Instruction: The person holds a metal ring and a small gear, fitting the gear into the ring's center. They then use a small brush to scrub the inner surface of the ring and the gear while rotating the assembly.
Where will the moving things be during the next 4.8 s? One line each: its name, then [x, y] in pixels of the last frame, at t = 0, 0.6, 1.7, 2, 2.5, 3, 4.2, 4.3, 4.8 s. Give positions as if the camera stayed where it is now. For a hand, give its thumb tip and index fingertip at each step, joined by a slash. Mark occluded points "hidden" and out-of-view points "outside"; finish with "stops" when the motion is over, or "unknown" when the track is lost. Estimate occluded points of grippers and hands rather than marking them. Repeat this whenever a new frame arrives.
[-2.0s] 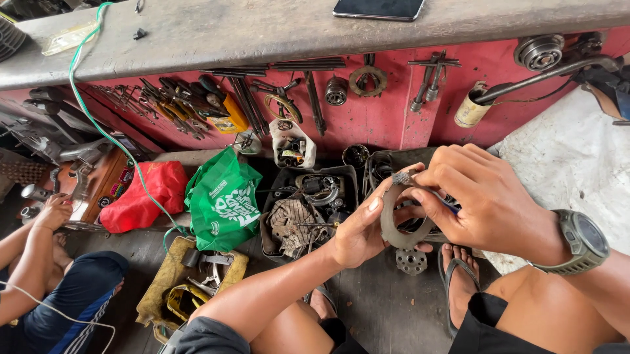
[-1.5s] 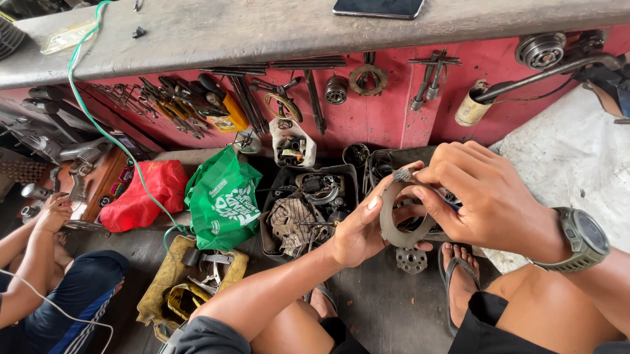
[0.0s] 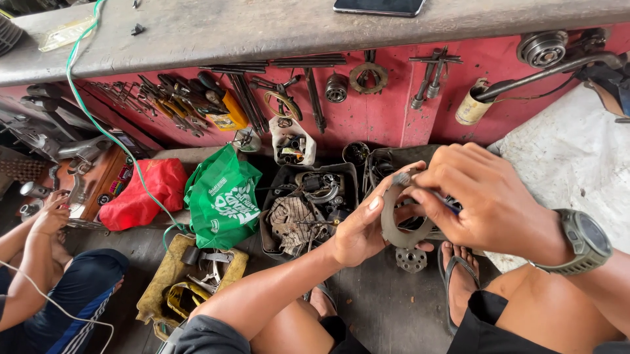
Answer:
small blue-handled brush: [404, 180] [406, 176] [401, 186] [397, 191] [393, 198] [390, 208] [394, 196] [403, 177] [400, 184]
right hand: [415, 191]/[421, 186] [417, 190]/[424, 182] [414, 200]/[419, 192] [410, 205]/[415, 195] [409, 212]/[408, 199] [405, 221]/[404, 209] [408, 209]/[411, 198] [414, 192]/[422, 184] [411, 196]/[418, 189]

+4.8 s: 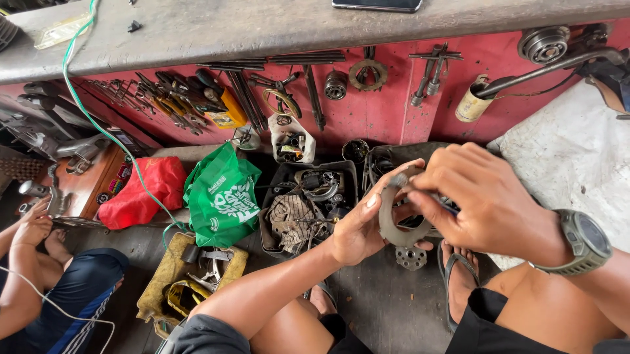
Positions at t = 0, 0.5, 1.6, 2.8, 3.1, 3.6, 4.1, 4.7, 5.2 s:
small blue-handled brush: [400, 182] [393, 200] [389, 207] [391, 206] [405, 175] [406, 173] [399, 186] [402, 181] [393, 197]
right hand: [412, 194]/[418, 187] [408, 213]/[407, 201] [407, 221]/[404, 211] [404, 219]/[407, 209] [413, 190]/[424, 183] [417, 186]/[427, 181] [412, 199]/[418, 192] [412, 194]/[420, 189] [406, 210]/[409, 200]

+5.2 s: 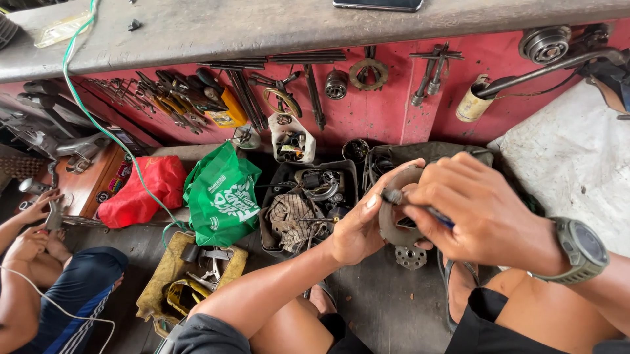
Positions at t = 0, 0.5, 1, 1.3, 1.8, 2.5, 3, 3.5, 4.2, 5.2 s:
small blue-handled brush: [394, 197] [388, 214] [398, 193] [398, 199] [408, 177] [401, 185] [410, 172] [404, 181] [409, 177] [395, 202]
right hand: [407, 210]/[410, 200] [402, 227]/[403, 216] [411, 207]/[415, 199] [412, 213]/[417, 204] [417, 189]/[428, 184] [413, 200]/[422, 192] [423, 185]/[431, 180] [413, 194]/[423, 190] [419, 191]/[431, 186] [409, 214]/[412, 204]

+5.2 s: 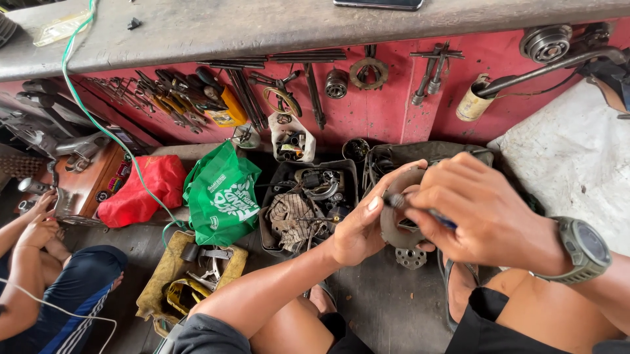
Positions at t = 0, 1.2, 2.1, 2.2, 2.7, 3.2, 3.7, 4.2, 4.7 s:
small blue-handled brush: [397, 201] [391, 218] [407, 182] [400, 192] [406, 183] [407, 184] [397, 200] [393, 209] [391, 218]
right hand: [411, 212]/[413, 202] [406, 227]/[409, 219] [420, 194]/[430, 188] [414, 205]/[421, 197] [419, 194]/[428, 189] [419, 194]/[427, 189] [411, 209]/[415, 201] [406, 219]/[412, 211] [405, 222]/[415, 221]

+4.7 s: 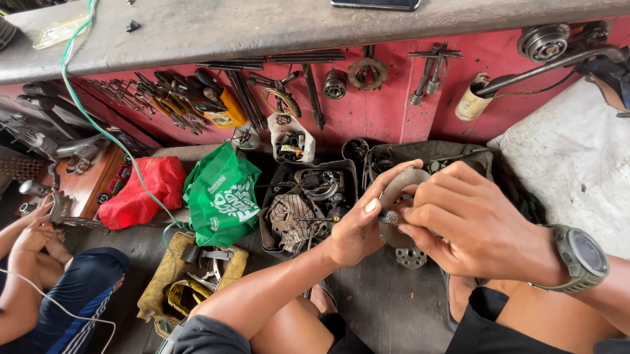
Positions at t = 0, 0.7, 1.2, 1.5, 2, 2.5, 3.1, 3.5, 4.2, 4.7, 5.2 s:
small blue-handled brush: [390, 217] [401, 192] [394, 207] [395, 204] [400, 193] [403, 183] [393, 199] [395, 198] [401, 184] [399, 189] [403, 181]
right hand: [404, 222]/[414, 220] [412, 201]/[420, 197] [406, 214]/[418, 211] [408, 215]/[419, 209] [412, 204]/[421, 198] [416, 193]/[426, 188] [409, 206]/[415, 200] [409, 207]/[414, 200] [414, 194]/[424, 190] [412, 201]/[419, 192] [416, 190]/[424, 186]

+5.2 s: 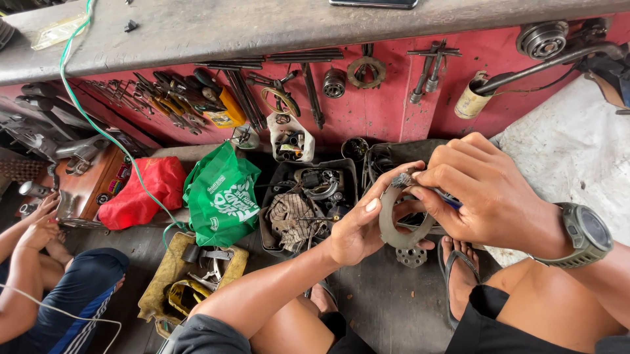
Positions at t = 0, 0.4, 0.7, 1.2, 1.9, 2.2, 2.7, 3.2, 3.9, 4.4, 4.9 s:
small blue-handled brush: [403, 180] [402, 181] [401, 183] [402, 180] [402, 182] [399, 190] [401, 183] [402, 183] [403, 180] [404, 180] [396, 195]
right hand: [416, 188]/[424, 185] [416, 190]/[424, 185] [414, 191]/[424, 187] [416, 189]/[426, 185] [415, 191]/[425, 186] [411, 200]/[418, 194] [415, 192]/[425, 187] [415, 191]/[425, 188] [417, 189]/[427, 185] [417, 189]/[427, 185] [410, 205]/[417, 197]

